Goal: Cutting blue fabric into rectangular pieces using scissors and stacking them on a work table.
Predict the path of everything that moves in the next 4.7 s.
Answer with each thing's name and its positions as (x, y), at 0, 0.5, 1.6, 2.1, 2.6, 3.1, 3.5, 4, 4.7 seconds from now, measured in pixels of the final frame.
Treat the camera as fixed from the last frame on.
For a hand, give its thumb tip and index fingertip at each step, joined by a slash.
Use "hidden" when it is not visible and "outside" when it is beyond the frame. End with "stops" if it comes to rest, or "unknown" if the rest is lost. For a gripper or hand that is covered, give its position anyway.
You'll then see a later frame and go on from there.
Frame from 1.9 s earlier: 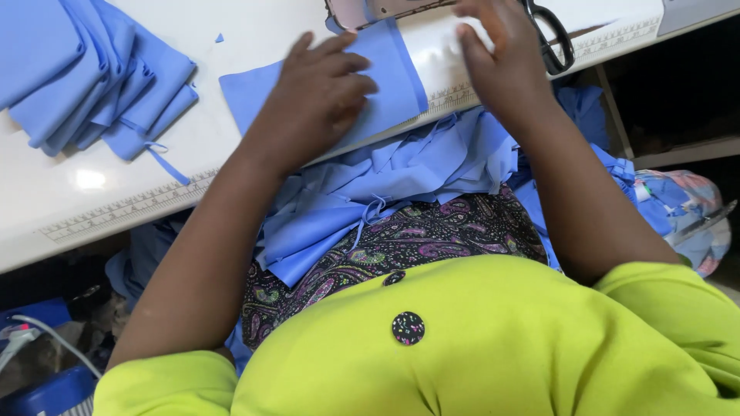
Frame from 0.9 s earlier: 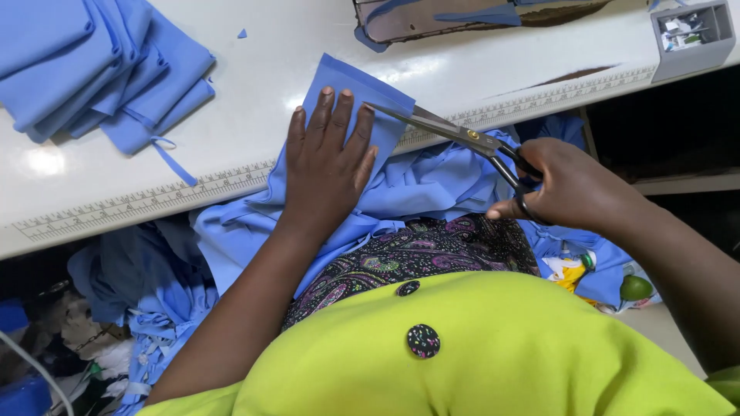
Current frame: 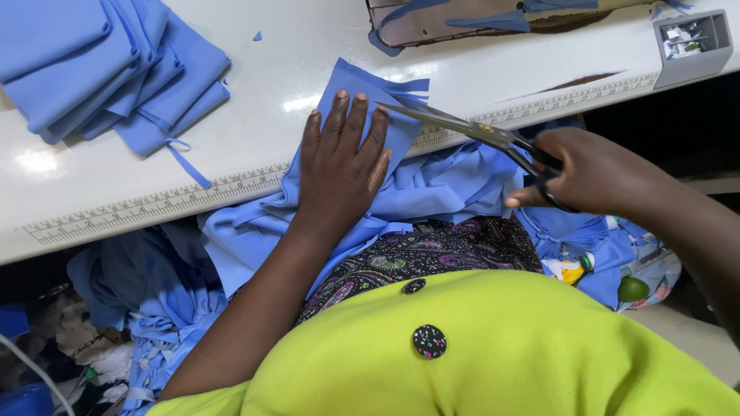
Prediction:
black-handled tailor scissors: (491, 134) (441, 115) (533, 181) (519, 214) (491, 235) (524, 201) (587, 124) (623, 124) (623, 124)
blue fabric piece: (350, 139) (351, 136) (317, 91) (392, 244) (390, 263) (84, 88) hidden hidden hidden
narrow blue fabric strip: (407, 87) (396, 78) (568, 83) stops
left hand: (389, 151)/(384, 113) (388, 148)/(382, 110) (365, 182)/(346, 158) (364, 194)/(360, 184) (384, 224)/(379, 217) (83, 38)/outside (326, 221)/(316, 203) (366, 270)/(358, 265) (407, 227)/(403, 206)
right hand: (502, 204)/(550, 181) (453, 172)/(492, 166) (511, 236)/(516, 237) (500, 263)/(545, 235) (485, 271)/(526, 257) (499, 247)/(522, 249) (563, 154)/(574, 164) (460, 208)/(450, 177) (446, 208)/(434, 198)

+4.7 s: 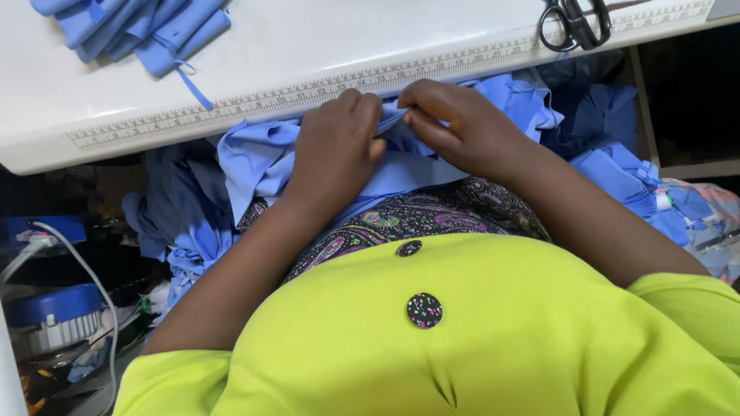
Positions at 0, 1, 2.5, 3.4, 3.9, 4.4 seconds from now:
blue fabric piece: (393, 133) (375, 109) (364, 76) (367, 55) (439, 69) (345, 42)
left hand: (377, 147)/(369, 121) (221, 103)/(225, 98) (132, 64)/(120, 68) (360, 94)/(385, 100) (302, 115)/(301, 104) (242, 24)/outside
right hand: (410, 122)/(401, 114) (545, 79)/(538, 71) outside/(612, 6) (376, 114)/(384, 78) outside outside

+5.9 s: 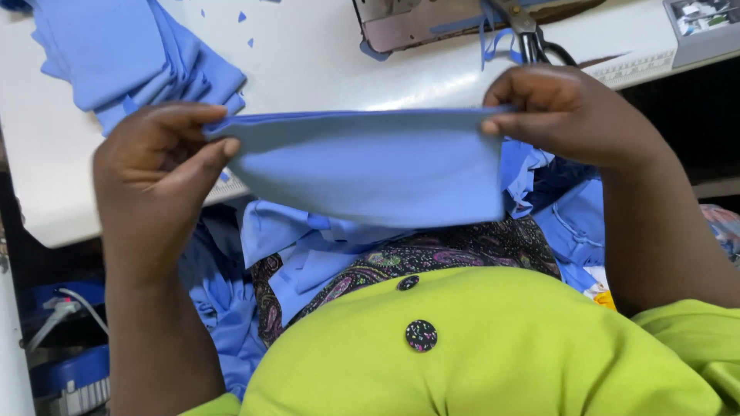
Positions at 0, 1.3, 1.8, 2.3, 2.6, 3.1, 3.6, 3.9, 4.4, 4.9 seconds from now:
black-handled tailor scissors: (527, 31) (527, 31) (527, 31) (527, 31) (527, 31) (527, 31) (527, 25) (520, 51) (463, 144) (433, 127)
blue fabric piece: (370, 164) (342, 95) (361, 102) (364, 100) (365, 99) (357, 100) (347, 117) (341, 124) stops
left hand: (236, 149)/(221, 126) (266, 142)/(265, 129) (286, 154)/(282, 145) (287, 151)/(285, 142) (287, 149)/(286, 140) (413, 119)/(436, 113) (387, 144)/(403, 111) (379, 139)/(390, 112) (372, 137)/(381, 114) (379, 135)/(380, 117)
right hand: (493, 130)/(491, 123) (434, 92)/(446, 55) (451, 94)/(464, 59) (457, 91)/(472, 58) (463, 94)/(474, 61) (462, 97)/(474, 67) (537, 70)/(536, 48) (544, 122)/(553, 121) (501, 200)/(534, 189) (465, 183)/(502, 178)

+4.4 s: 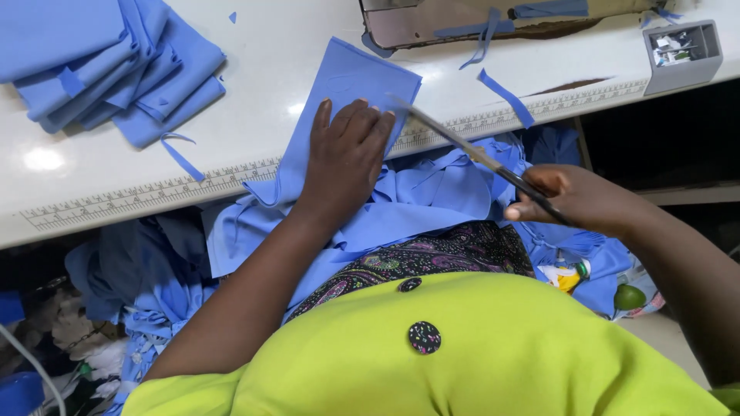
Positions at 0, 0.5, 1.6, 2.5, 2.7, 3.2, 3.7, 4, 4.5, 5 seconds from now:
black-handled tailor scissors: (486, 159) (461, 144) (465, 107) (493, 160) (493, 166) (450, 194) (451, 204) (462, 193) (468, 187) (512, 151)
blue fabric piece: (345, 121) (343, 118) (328, 133) (298, 67) (300, 59) (400, 208) (401, 210) (384, 229) (367, 208) (79, 53)
wide blue fabric offcut: hidden hidden (430, 44) (501, 54) stops
left hand: (378, 141)/(392, 118) (385, 140)/(388, 120) (375, 141)/(374, 109) (331, 140)/(339, 126) (331, 136)/(340, 125) (365, 174)/(371, 179) (378, 185)/(385, 188) (371, 204)/(372, 196) (346, 168)/(342, 158) (191, 83)/(168, 52)
right hand: (506, 215)/(536, 204) (469, 195)/(506, 191) (471, 145)/(487, 172) (490, 223)/(498, 225) (491, 234)/(508, 223) (465, 263)/(496, 224) (467, 259)/(498, 253) (480, 260)/(520, 228) (481, 252)/(509, 243) (509, 212)/(529, 219)

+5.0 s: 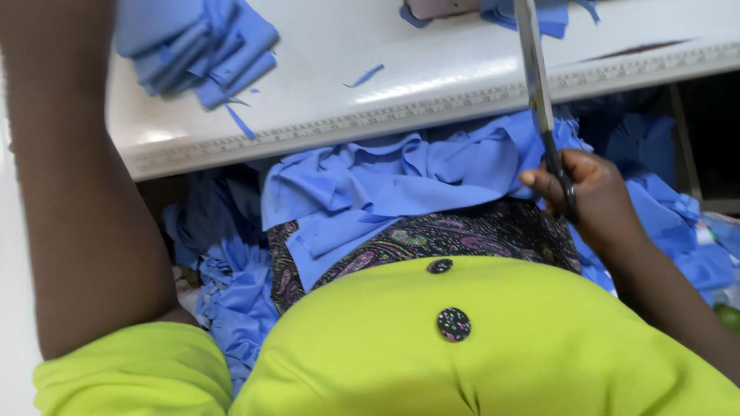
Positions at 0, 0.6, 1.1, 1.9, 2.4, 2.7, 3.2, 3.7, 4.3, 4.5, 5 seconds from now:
black-handled tailor scissors: (542, 118) (598, 56) (625, 28) stops
blue fabric piece: (156, 21) hidden hidden hidden outside stops
blue fabric piece: hidden (396, 189) (397, 189) (419, 66) (401, 123) (394, 121) (376, 124) (402, 121) (315, 100) (272, 90) (371, 57)
wide blue fabric offcut: (526, 15) (526, 15) (526, 15) (526, 15) (526, 15) (541, 68) hidden hidden hidden hidden hidden
left hand: (226, 39)/(208, 12) (291, 209)/(303, 210) (355, 202)/(352, 172) (171, 64)/(180, 63) (303, 124)/(303, 104) (270, 116)/(263, 83) (277, 115)/(273, 99) (242, 111)/(243, 82) (53, 78)/(45, 66) (8, 53)/(2, 46) outside
right hand: (526, 177)/(548, 186) (554, 69)/(567, 47) (417, 161)/(426, 150) (693, 80)/(693, 57) (516, 67)/(522, 38) (527, 95)/(560, 114) (508, 136)/(519, 129) (601, 139)/(593, 121) (551, 36)/(552, 30) (484, 14)/(499, 25) outside

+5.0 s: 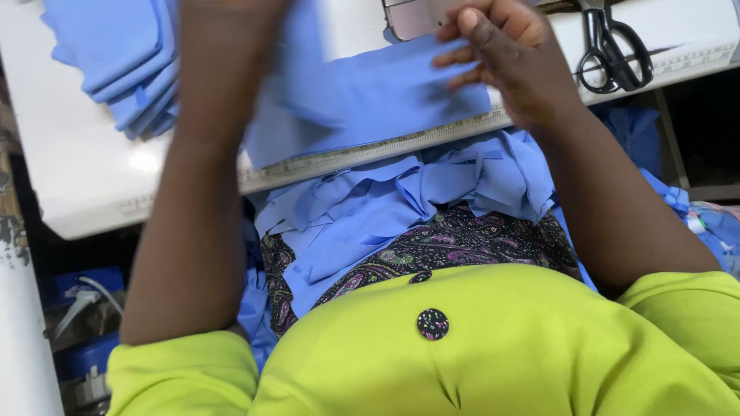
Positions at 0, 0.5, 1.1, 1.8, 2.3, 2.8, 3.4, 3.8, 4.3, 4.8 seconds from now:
blue fabric piece: (353, 98) (351, 96) (347, 103) (358, 137) (382, 194) (419, 204) (391, 186) (400, 93) (385, 82) (398, 97)
left hand: outside/(321, 6) (270, 79)/(248, 91) (254, 82)/(249, 87) (241, 141)/(251, 136) (271, 196)/(293, 177) (273, 221)/(253, 202) (270, 184)/(251, 151) (285, 85)/(278, 62) (300, 123)/(298, 101) (305, 140)/(304, 117)
right hand: (464, 23)/(450, 21) (432, 70)/(435, 34) (408, 59)/(417, 10) (462, 118)/(454, 105) (494, 174)/(486, 161) (556, 194)/(573, 173) (538, 150)/(529, 136) (468, 28)/(464, 30) (431, 119)/(437, 52) (440, 153)/(449, 73)

